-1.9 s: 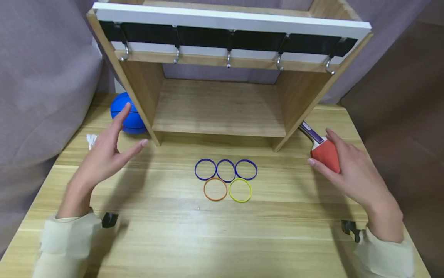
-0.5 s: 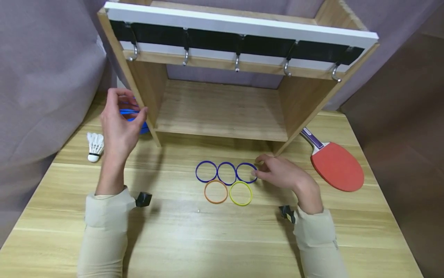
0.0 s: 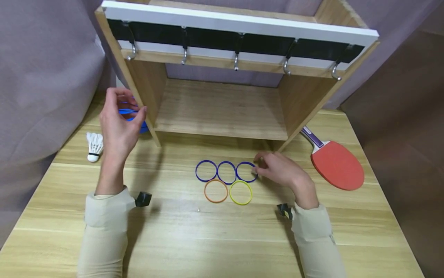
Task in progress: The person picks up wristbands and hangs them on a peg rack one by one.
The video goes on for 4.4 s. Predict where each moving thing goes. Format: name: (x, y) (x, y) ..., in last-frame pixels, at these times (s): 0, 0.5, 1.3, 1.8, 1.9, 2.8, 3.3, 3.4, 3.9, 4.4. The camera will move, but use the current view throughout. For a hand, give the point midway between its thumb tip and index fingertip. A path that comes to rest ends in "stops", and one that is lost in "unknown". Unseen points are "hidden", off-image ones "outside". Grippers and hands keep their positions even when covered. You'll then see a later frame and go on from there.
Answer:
blue wristband: (246, 172) (247, 172) (247, 167) (166, 150) (145, 117) (138, 73) (131, 73) stops
right hand: (260, 165) (263, 165) (258, 164) (195, 140) (182, 115) (174, 79) (181, 85) (190, 92) (250, 171) (255, 185)

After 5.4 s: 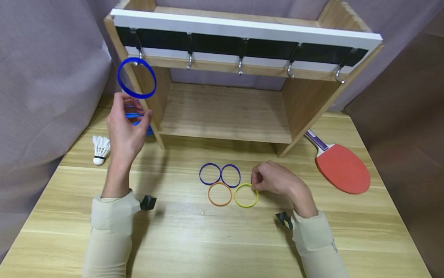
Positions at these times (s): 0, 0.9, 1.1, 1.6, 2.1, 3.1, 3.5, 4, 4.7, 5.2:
yellow wristband: (246, 195) (241, 191) (229, 182) (184, 114) (190, 75) (191, 83) stops
right hand: (261, 186) (253, 184) (243, 175) (218, 110) (223, 82) (221, 86) (226, 89) (236, 139) (245, 172) (249, 171)

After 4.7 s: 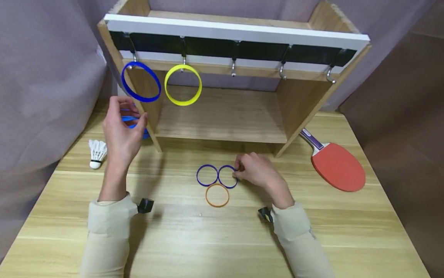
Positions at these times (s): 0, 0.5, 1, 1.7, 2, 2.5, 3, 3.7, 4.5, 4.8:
blue wristband: (228, 177) (231, 179) (233, 175) (226, 93) (236, 78) (234, 87) stops
right hand: (242, 173) (246, 172) (244, 169) (258, 93) (267, 83) (264, 92) (266, 98) (233, 179) (238, 183) (235, 184)

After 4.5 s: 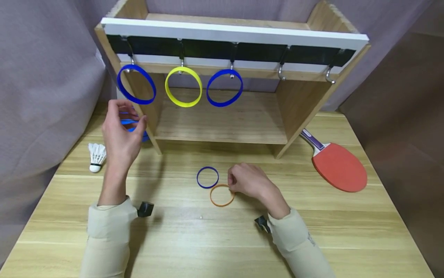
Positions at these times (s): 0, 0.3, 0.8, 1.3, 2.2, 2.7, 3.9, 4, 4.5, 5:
orange wristband: (222, 195) (220, 196) (223, 194) (258, 112) (282, 91) (274, 91) stops
right hand: (238, 185) (235, 186) (230, 185) (285, 110) (310, 92) (302, 105) (226, 176) (226, 175) (225, 175) (219, 172)

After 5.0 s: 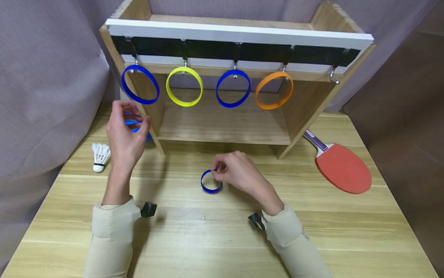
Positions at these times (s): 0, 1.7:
blue wristband: (212, 181) (329, 94)
right hand: (221, 172) (356, 99)

